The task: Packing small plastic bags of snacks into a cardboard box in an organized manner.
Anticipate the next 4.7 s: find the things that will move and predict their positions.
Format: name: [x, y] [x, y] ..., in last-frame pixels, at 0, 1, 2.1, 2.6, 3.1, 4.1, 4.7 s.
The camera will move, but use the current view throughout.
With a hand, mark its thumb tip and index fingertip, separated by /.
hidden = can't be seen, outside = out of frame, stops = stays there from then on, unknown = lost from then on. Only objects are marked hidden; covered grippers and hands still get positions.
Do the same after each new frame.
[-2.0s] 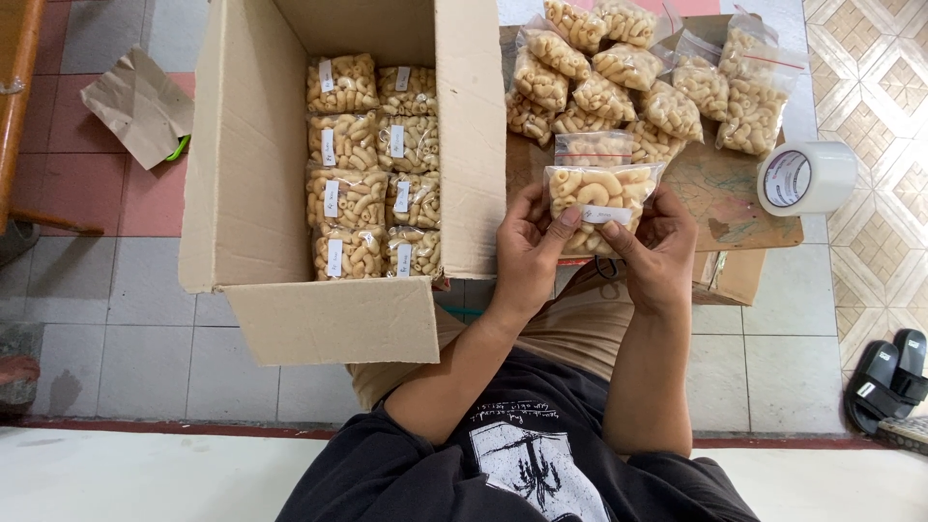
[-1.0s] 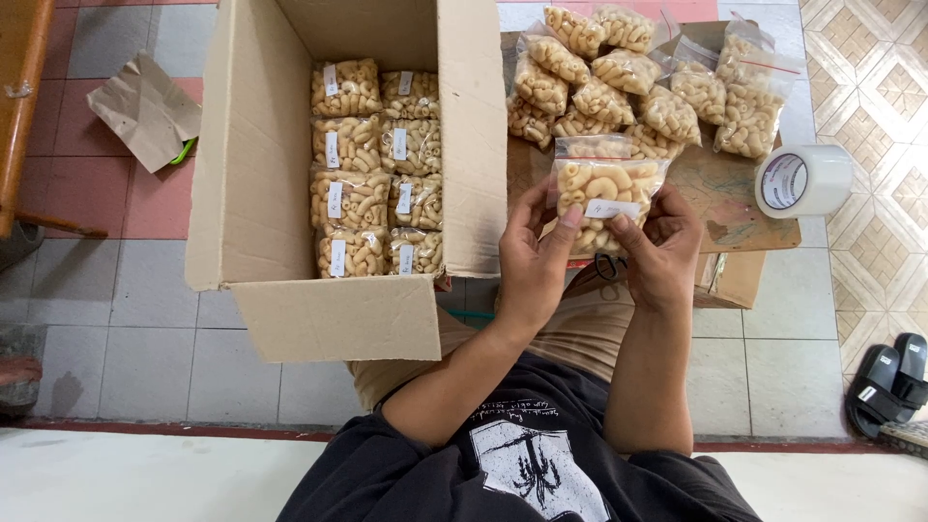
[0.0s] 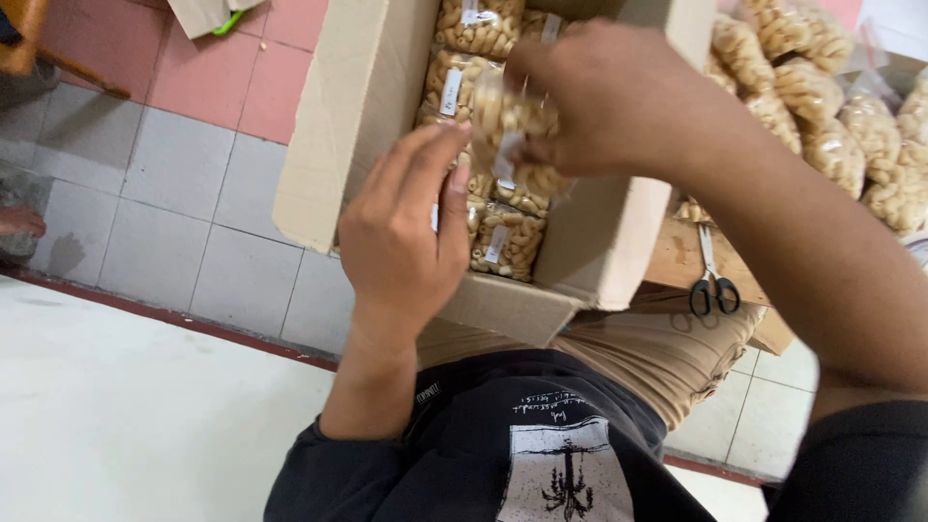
labeled clear bag of macaroni snacks: [519, 142] [516, 238] [519, 249] stops
labeled clear bag of macaroni snacks: [816, 199] [816, 199] [816, 199] [816, 199] [816, 199] [826, 242] [768, 261]
left hand: [457, 166]/[467, 127] [440, 136]/[445, 104] [516, 185]/[485, 130] [866, 399]/[870, 354] [776, 294]/[786, 261] [742, 264]/[736, 248] [762, 251]/[771, 241]
right hand: [513, 157]/[521, 88] [535, 229]/[511, 216] [785, 111]/[804, 88] [902, 228]/[909, 216] [793, 238]/[854, 219] [869, 278]/[853, 257] [745, 291]/[757, 265]

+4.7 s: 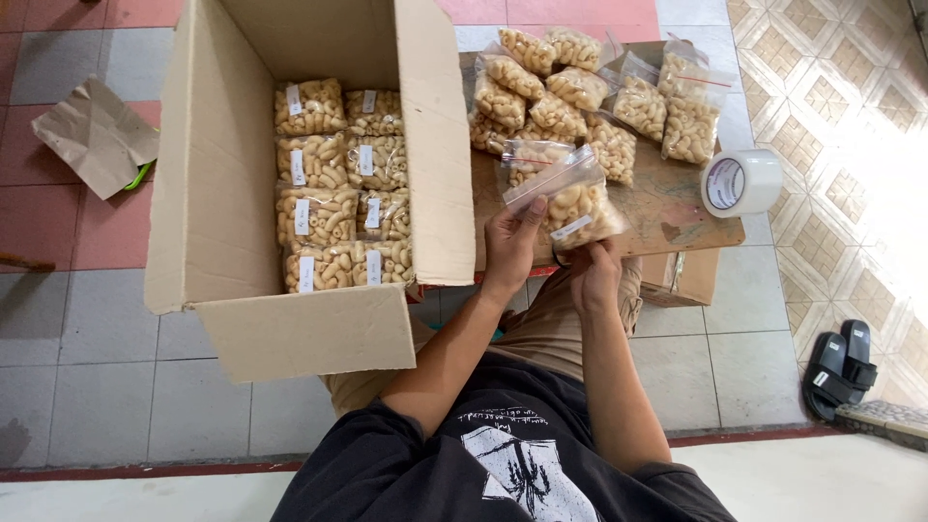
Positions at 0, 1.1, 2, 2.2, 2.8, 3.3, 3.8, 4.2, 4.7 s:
labeled clear bag of macaroni snacks: [574, 207] [568, 236] [566, 233] [566, 233] [561, 233] [571, 230] [576, 229] [576, 226] [564, 239]
left hand: [546, 197]/[552, 189] [566, 223]/[567, 230] [566, 226]/[568, 228] [576, 236]/[567, 226] [577, 236]/[566, 222] [575, 238]/[567, 229] [577, 252]/[564, 220] [573, 247]/[558, 210] [570, 243]/[550, 199]
right hand: [585, 240]/[586, 217] [580, 226]/[579, 228] [578, 224]/[587, 221] [578, 226]/[591, 222] [577, 231]/[594, 220] [592, 226]/[613, 210] [610, 220]/[636, 210] [617, 229]/[630, 214] [594, 233]/[596, 206]

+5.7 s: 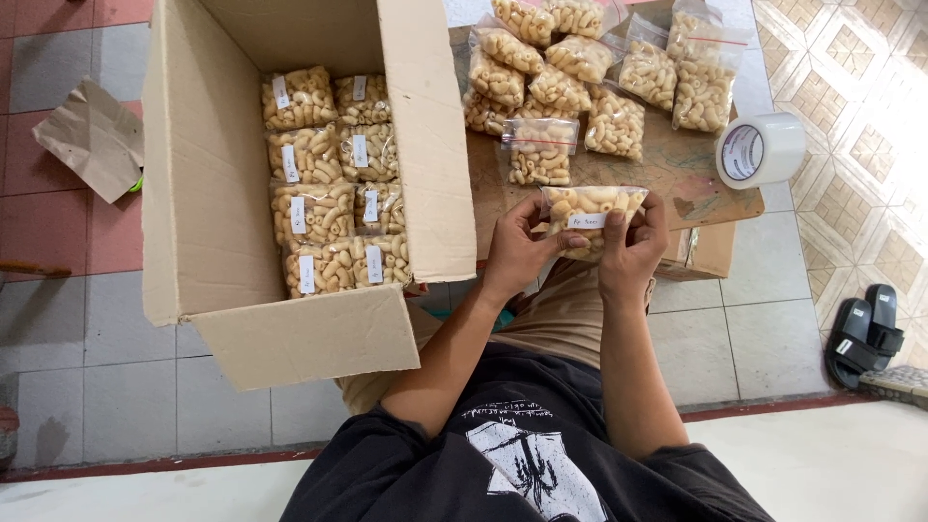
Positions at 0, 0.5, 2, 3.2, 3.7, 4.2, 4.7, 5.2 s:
labeled clear bag of macaroni snacks: [590, 220] [587, 222] [578, 212] [579, 207] [578, 206] [578, 208] [582, 206] [587, 183]
left hand: [590, 235]/[573, 205] [586, 229]/[575, 201] [582, 224]/[562, 188] [583, 227]/[556, 186] [577, 221]/[554, 187] [563, 206]/[552, 185] [569, 206]/[557, 186] [590, 249]/[522, 178]
right hand: [623, 213]/[629, 194] [625, 207]/[622, 200] [602, 204]/[613, 188] [602, 203]/[611, 189] [601, 200]/[608, 186] [598, 203]/[605, 185] [603, 199]/[607, 188] [636, 169]/[631, 159]

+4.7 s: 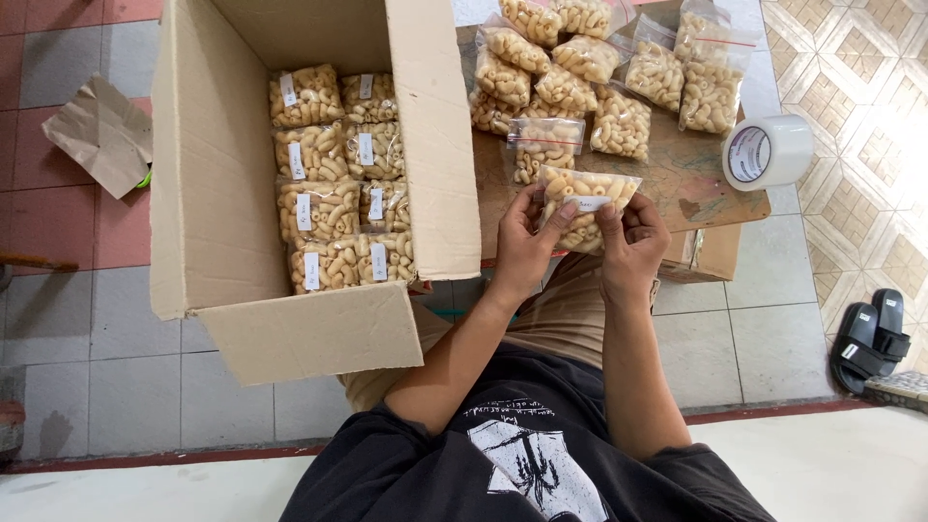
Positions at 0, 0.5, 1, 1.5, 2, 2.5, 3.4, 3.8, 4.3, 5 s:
labeled clear bag of macaroni snacks: [587, 207] [595, 183] [392, 123] [354, 182] [386, 201] stops
left hand: [575, 207]/[562, 187] [595, 251]/[528, 179] [235, 184]/[221, 135] [269, 230]/[261, 177] [260, 216]/[247, 171] [256, 203]/[242, 163] [256, 221]/[246, 182] [262, 224]/[221, 168] [404, 223]/[344, 138] [614, 193]/[620, 163]
right hand: [608, 201]/[613, 190] [643, 171]/[637, 161] [394, 109]/[410, 74] [318, 180]/[332, 153] [362, 184]/[357, 158] [365, 182]/[349, 164] [304, 195]/[315, 194] [261, 168]/[255, 159] [388, 169]/[363, 128] [647, 149]/[668, 111]

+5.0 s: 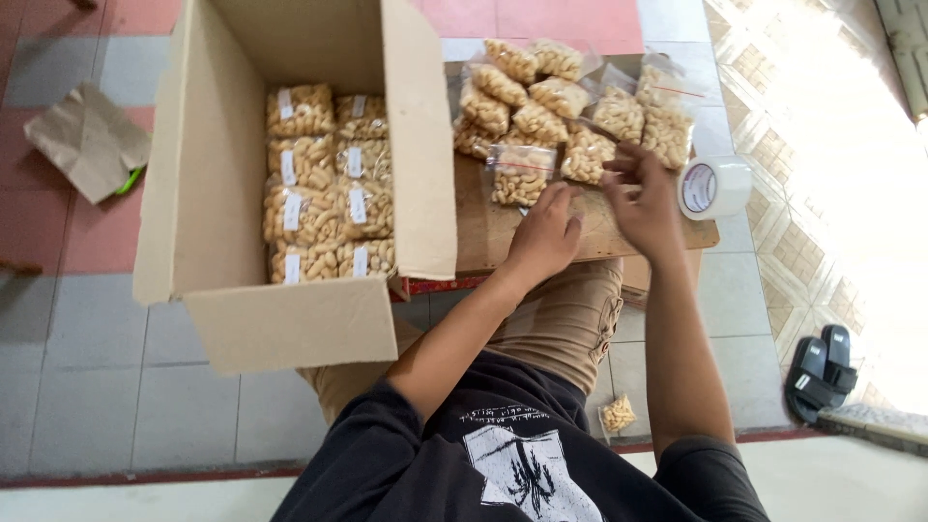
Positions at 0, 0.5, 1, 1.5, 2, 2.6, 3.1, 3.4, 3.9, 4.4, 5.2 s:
labeled clear bag of macaroni snacks: [587, 154] [588, 168] [588, 207] [563, 217] [549, 222] [560, 221] [562, 226] [557, 234] [564, 218] [562, 216] [553, 213]
left hand: [575, 212]/[580, 187] [556, 215]/[571, 190] [570, 207]/[561, 204] [543, 211]/[553, 207] [535, 221]/[537, 202] [536, 208]/[552, 202] [574, 240]/[533, 177] [561, 232]/[536, 171] [560, 227]/[540, 198] [563, 227]/[536, 194] [553, 221]/[538, 192]
right hand: [602, 175]/[619, 144] [566, 208]/[594, 189] [620, 231]/[615, 209] [581, 218]/[580, 216] [576, 206]/[574, 200] [590, 195]/[584, 209] [576, 217]/[577, 192] [590, 225]/[592, 190] [574, 224]/[617, 180] [606, 209]/[624, 184] [592, 204]/[603, 174]

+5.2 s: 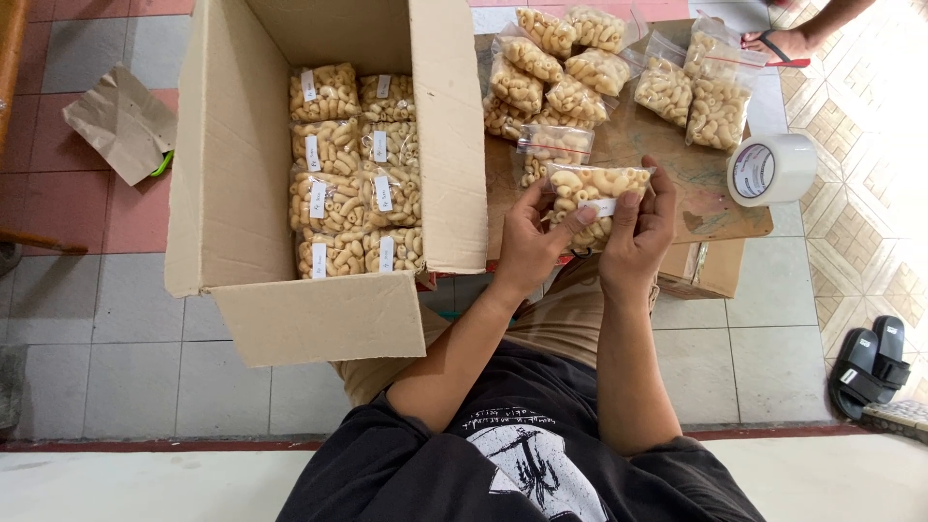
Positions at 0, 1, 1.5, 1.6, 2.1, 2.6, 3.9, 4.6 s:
labeled clear bag of macaroni snacks: [594, 204] [587, 200] [582, 199] [581, 199] [582, 200] [578, 202] [397, 100] [414, 121]
left hand: [595, 214]/[577, 181] [585, 199]/[569, 174] [573, 191]/[563, 169] [574, 193]/[566, 173] [575, 193]/[559, 166] [576, 190]/[558, 165] [283, 175]/[270, 129] [269, 197]/[252, 168]
right hand: [639, 196]/[653, 162] [632, 189]/[622, 187] [622, 184]/[619, 169] [621, 187]/[615, 175] [611, 193]/[621, 169] [609, 196]/[615, 175] [403, 64]/[406, 15] [390, 111]/[395, 103]

